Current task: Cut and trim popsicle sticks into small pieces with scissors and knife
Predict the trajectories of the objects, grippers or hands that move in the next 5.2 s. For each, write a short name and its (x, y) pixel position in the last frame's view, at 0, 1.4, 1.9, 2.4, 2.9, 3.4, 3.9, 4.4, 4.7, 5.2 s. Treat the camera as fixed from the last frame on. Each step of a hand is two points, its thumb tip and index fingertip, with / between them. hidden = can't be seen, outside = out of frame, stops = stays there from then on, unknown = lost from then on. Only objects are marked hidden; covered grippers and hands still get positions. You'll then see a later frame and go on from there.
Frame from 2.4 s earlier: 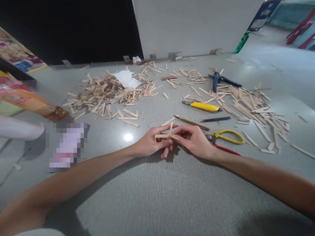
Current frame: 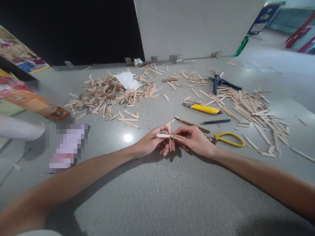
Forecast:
left hand: (176, 135)/(169, 138) (173, 130)/(168, 135) (175, 131)/(169, 136) (176, 135)/(169, 138) (176, 133)/(169, 138) (176, 132)/(169, 137) (177, 139)/(174, 131) (179, 139)/(174, 134) (179, 140)/(174, 135) (180, 141)/(172, 137)
right hand: (169, 136)/(172, 142) (172, 138)/(168, 131) (173, 135)/(170, 138) (169, 134)/(174, 142) (170, 135)/(173, 142) (169, 133)/(173, 141) (172, 129)/(176, 136) (175, 132)/(175, 138) (175, 133)/(175, 141) (172, 135)/(175, 143)

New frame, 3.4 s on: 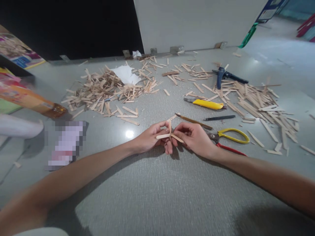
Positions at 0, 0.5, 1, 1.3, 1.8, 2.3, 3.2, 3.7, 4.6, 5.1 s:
crossed popsicle stick assembly: (171, 134) (173, 129) (172, 130) (172, 130) (172, 132) (173, 131) (170, 128) (171, 127) (172, 127) (171, 130)
left hand: (176, 129)/(170, 134) (178, 137)/(175, 128) (180, 136)/(175, 131) (180, 137)/(175, 132) (181, 139)/(172, 135) (179, 140)/(171, 133) (178, 134)/(169, 128) (177, 134)/(170, 121) (177, 134)/(174, 124) (177, 134)/(174, 131)
right hand: (169, 131)/(174, 138) (172, 126)/(177, 133) (176, 129)/(175, 136) (176, 130)/(176, 138) (173, 133)/(176, 141) (172, 129)/(177, 139) (178, 134)/(177, 125) (179, 130)/(179, 136) (179, 133)/(173, 135) (178, 132)/(173, 135)

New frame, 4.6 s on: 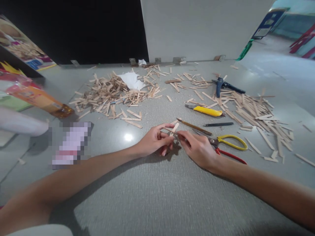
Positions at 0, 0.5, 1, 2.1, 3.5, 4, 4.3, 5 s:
crossed popsicle stick assembly: (174, 131) (173, 134) (171, 138) (173, 132) (172, 136) (176, 131) (175, 135) (174, 135)
left hand: (179, 137)/(176, 128) (180, 137)/(176, 135) (178, 130)/(169, 134) (175, 127)/(168, 132) (172, 126)/(172, 133) (176, 140)/(177, 126) (182, 140)/(176, 135) (182, 142)/(173, 135)
right hand: (180, 137)/(175, 138) (180, 136)/(175, 138) (181, 136)/(180, 135) (179, 135)/(183, 144) (174, 139)/(173, 141) (180, 133)/(178, 135) (179, 136)/(176, 138) (176, 137)/(175, 140)

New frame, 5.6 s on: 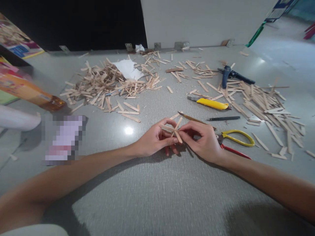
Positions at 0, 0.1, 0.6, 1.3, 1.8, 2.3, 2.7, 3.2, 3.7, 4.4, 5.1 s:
crossed popsicle stick assembly: (175, 130) (175, 130) (175, 130) (175, 130) (175, 131) (177, 129) (174, 127) (175, 126) (187, 116) (184, 118) (183, 120)
left hand: (184, 139)/(176, 129) (184, 139)/(176, 129) (185, 140)/(176, 130) (182, 134)/(175, 132) (182, 134)/(174, 132) (182, 134)/(174, 121) (181, 132)/(175, 125) (182, 132)/(174, 120) (180, 132)/(176, 123) (181, 133)/(169, 142) (179, 135)/(174, 137)
right hand: (178, 132)/(177, 136) (178, 132)/(178, 136) (177, 133)/(176, 138) (177, 131)/(178, 140) (178, 131)/(176, 138) (177, 128)/(179, 136) (180, 132)/(181, 133) (182, 128)/(184, 137) (187, 120)/(190, 124) (185, 123)/(185, 125) (184, 124)/(183, 125)

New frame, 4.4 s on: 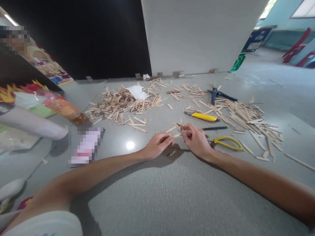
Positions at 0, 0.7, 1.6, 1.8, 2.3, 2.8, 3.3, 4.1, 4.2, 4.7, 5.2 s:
crossed popsicle stick assembly: (182, 128) (181, 129) (178, 131) (177, 130) (176, 132) (175, 131) (175, 132) (179, 130) (180, 126) (179, 129) (179, 129)
short popsicle stick piece: (174, 136) (167, 137) (171, 144) (167, 142) hidden hidden hidden hidden hidden hidden (164, 134)
left hand: (178, 137)/(170, 146) (177, 140)/(174, 142) (173, 140)/(170, 144) (172, 138)/(168, 143) (172, 135)/(169, 139) (171, 137)/(168, 135) (170, 129)/(170, 135) (170, 138)/(172, 144) (171, 140)/(174, 146) (174, 141)/(175, 144) (168, 137)/(169, 139)

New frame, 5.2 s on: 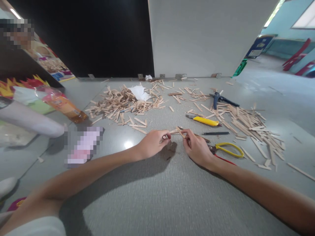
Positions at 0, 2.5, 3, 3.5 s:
left hand: (169, 140)/(170, 143) (156, 125)/(153, 129) (154, 125)/(168, 115) (160, 126)/(164, 122)

